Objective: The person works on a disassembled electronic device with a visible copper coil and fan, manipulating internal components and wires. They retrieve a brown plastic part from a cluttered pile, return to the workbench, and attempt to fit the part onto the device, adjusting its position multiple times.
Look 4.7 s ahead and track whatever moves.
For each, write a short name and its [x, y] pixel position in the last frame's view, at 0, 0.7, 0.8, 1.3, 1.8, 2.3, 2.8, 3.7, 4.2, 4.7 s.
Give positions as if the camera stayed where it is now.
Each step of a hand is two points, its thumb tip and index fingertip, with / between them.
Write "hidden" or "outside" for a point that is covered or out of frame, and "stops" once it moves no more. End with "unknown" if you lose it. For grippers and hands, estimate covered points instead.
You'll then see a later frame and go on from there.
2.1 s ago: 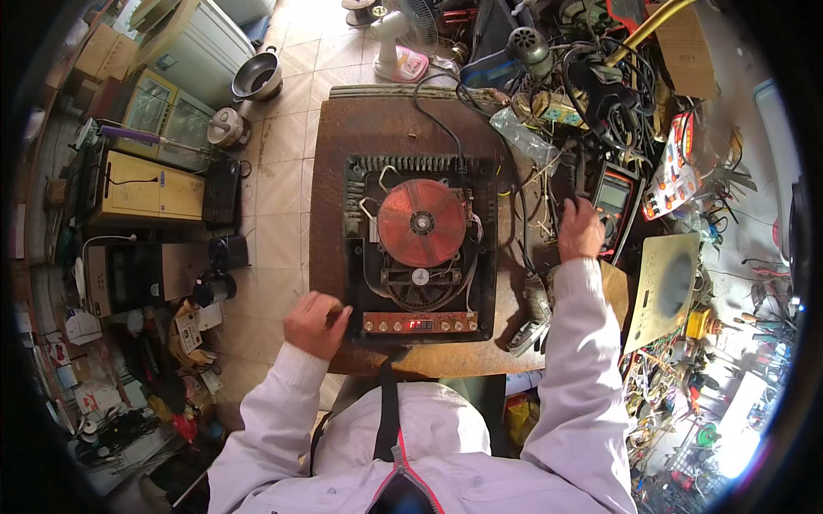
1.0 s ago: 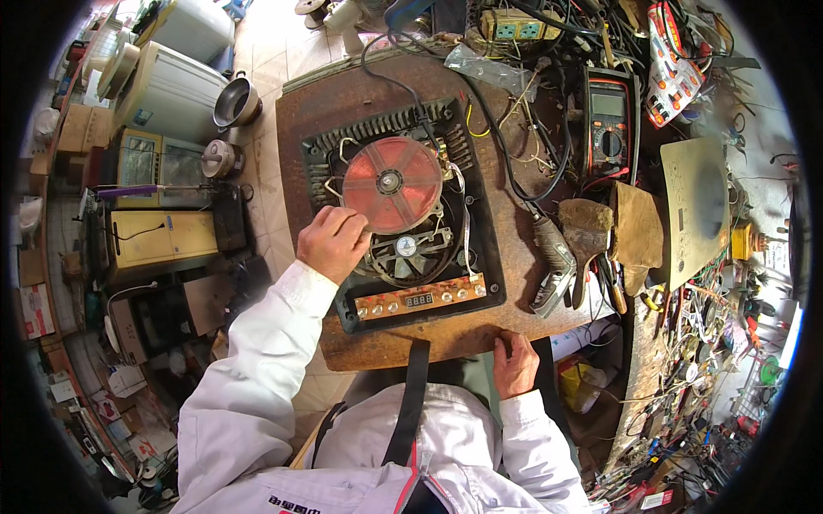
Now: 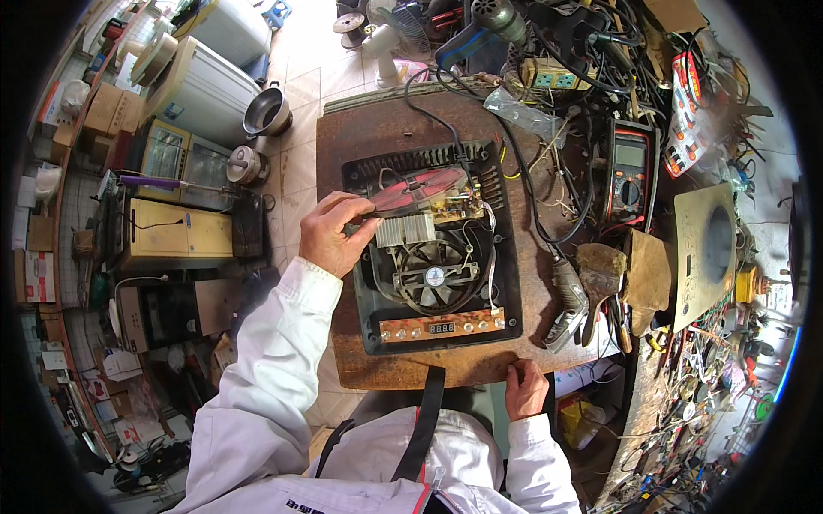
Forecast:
left hand: [370, 219]/[366, 206] [376, 221]/[369, 206] [374, 220]/[368, 205] [373, 221]/[369, 205] [375, 222]/[370, 206] [377, 224]/[371, 207] [376, 225]/[369, 208] [373, 199]/[368, 184] [378, 208]/[372, 193] [377, 208]/[371, 191]
right hand: [512, 368]/[517, 366] [515, 365]/[520, 364] [513, 367]/[519, 366] [493, 356]/[500, 340] [434, 338]/[428, 306] [437, 333]/[439, 302] [432, 333]/[442, 307] [429, 339]/[441, 314] [457, 306]/[465, 288] [444, 340]/[447, 321]

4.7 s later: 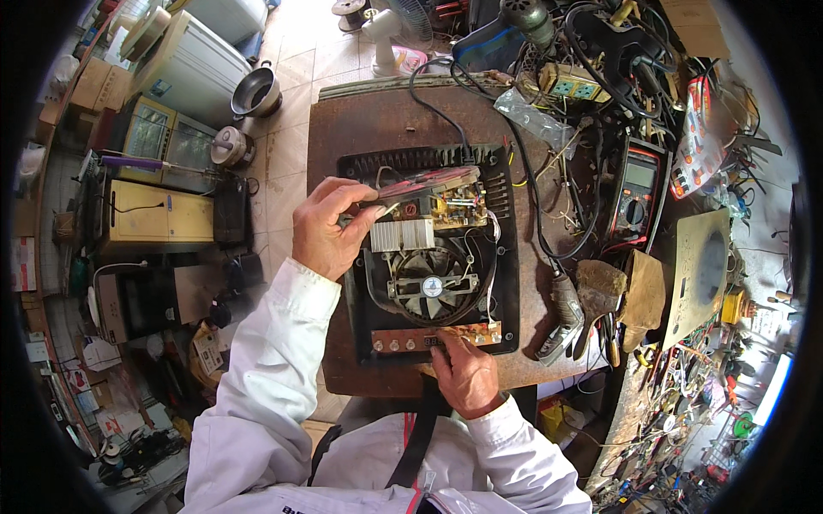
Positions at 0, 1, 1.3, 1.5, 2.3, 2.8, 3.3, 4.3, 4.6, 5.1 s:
right hand: [438, 351]/[441, 331] [448, 331]/[461, 301] [432, 341]/[444, 311] [431, 345]/[444, 315] [412, 349]/[430, 318] [416, 348]/[444, 318] [416, 349]/[437, 317] [441, 334]/[470, 302] [441, 331]/[467, 301] [418, 351]/[429, 327]

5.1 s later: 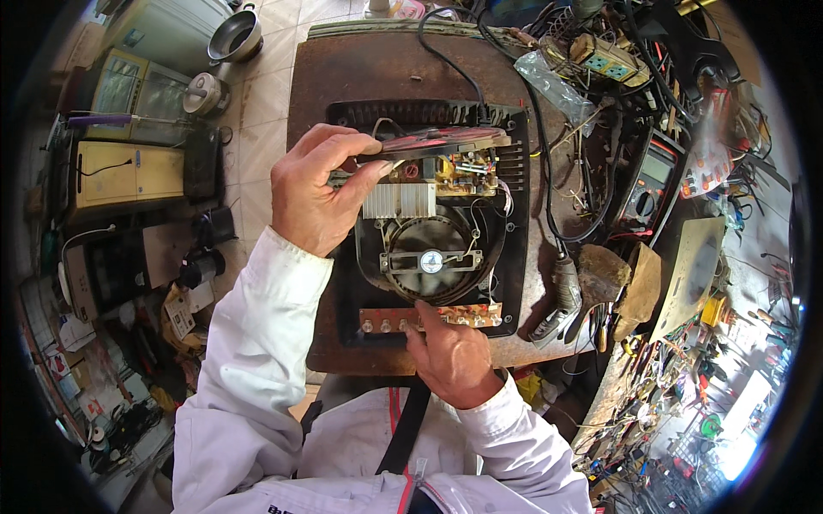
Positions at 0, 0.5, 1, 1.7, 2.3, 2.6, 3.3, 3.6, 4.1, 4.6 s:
round copper induction coil: [440, 140] [438, 140] [439, 141] [439, 140] [435, 166] [435, 179] [429, 186] stops
left hand: [381, 165]/[374, 144] [379, 166]/[372, 145] [380, 167]/[371, 146] [379, 165]/[371, 143] [385, 217]/[389, 199] [395, 232]/[397, 221] [362, 266]/[358, 264] [316, 271]/[315, 270] [317, 293]/[322, 294] [318, 285]/[317, 275]
right hand: [412, 333]/[423, 305] [434, 321]/[461, 286] [438, 314]/[469, 278] [389, 364]/[392, 340] [411, 370]/[411, 349] [419, 375]/[421, 356] [488, 337]/[489, 332] [521, 315]/[522, 311] [549, 307]/[548, 299] [539, 305]/[549, 293]

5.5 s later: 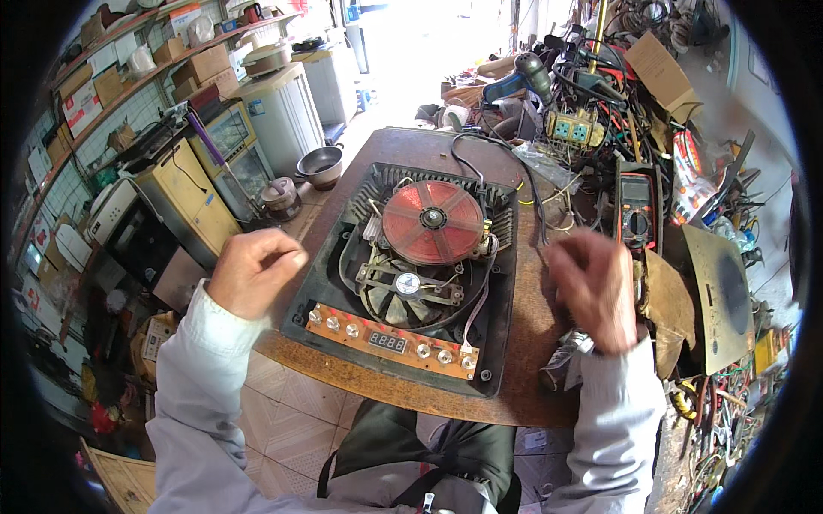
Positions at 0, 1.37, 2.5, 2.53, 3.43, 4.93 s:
left hand: [301, 256]/[301, 261] [403, 283]/[387, 281] [404, 282]/[385, 278] [404, 282]/[385, 277] [386, 275]/[378, 279] [392, 289]/[380, 289]
right hand: [553, 255]/[554, 255] [525, 250]/[531, 249] [526, 250]/[532, 242] [526, 249]/[533, 240] [525, 249]/[536, 244] [533, 261]/[540, 262]

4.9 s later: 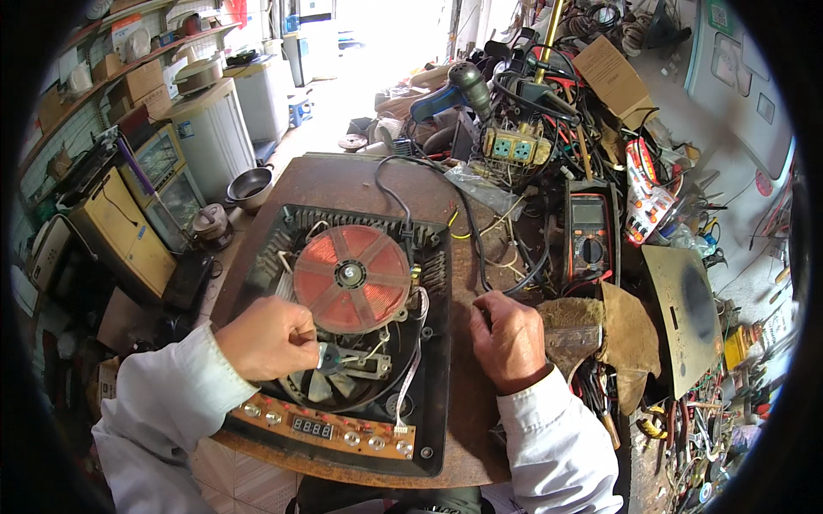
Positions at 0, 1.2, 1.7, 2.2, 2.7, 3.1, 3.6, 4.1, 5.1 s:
left hand: [314, 356]/[301, 355] [354, 390]/[345, 386] [363, 397]/[354, 393] [356, 398]/[347, 398] [189, 268]/[190, 272] [177, 245]/[176, 247] [188, 235]/[186, 237] [226, 197]/[224, 201] [261, 122]/[260, 126]
right hand: [473, 309]/[480, 309] [463, 462]/[473, 461] outside outside [217, 465]/[233, 473] [228, 401]/[235, 413] [264, 313]/[268, 326] [323, 193]/[327, 205] [358, 105]/[362, 109]

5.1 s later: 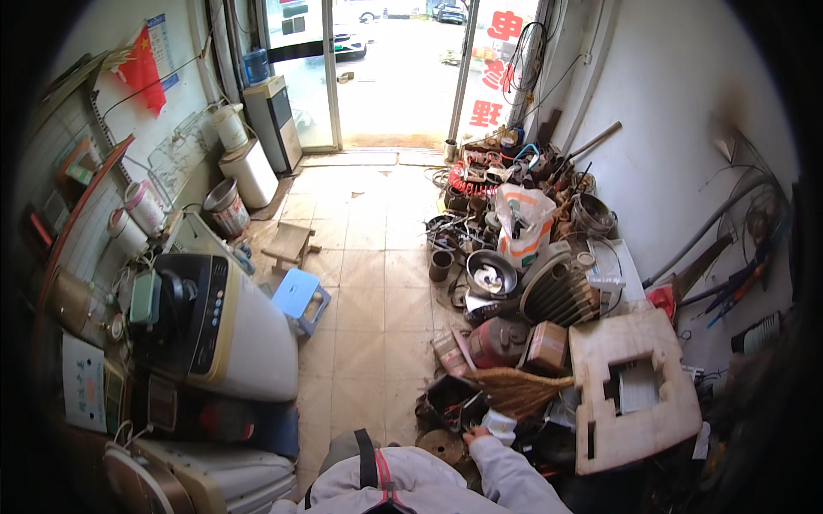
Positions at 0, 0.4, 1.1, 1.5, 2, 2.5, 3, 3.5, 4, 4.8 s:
left hand: [293, 485]/[296, 489] [292, 379]/[298, 385] [320, 247]/[319, 247] [329, 211]/[329, 212] [346, 161]/[346, 162] [366, 139]/[366, 139] [386, 123]/[387, 123] [417, 114]/[416, 116] [421, 114]/[420, 117] [427, 113]/[427, 115]
right hand: [461, 437]/[467, 436] [428, 361]/[434, 362] [443, 269]/[443, 273] [451, 209]/[450, 212] [420, 217]/[419, 220] [444, 168]/[443, 170] [432, 161]/[430, 161] [412, 144]/[408, 148] [430, 140]/[426, 142] [426, 138]/[423, 139]

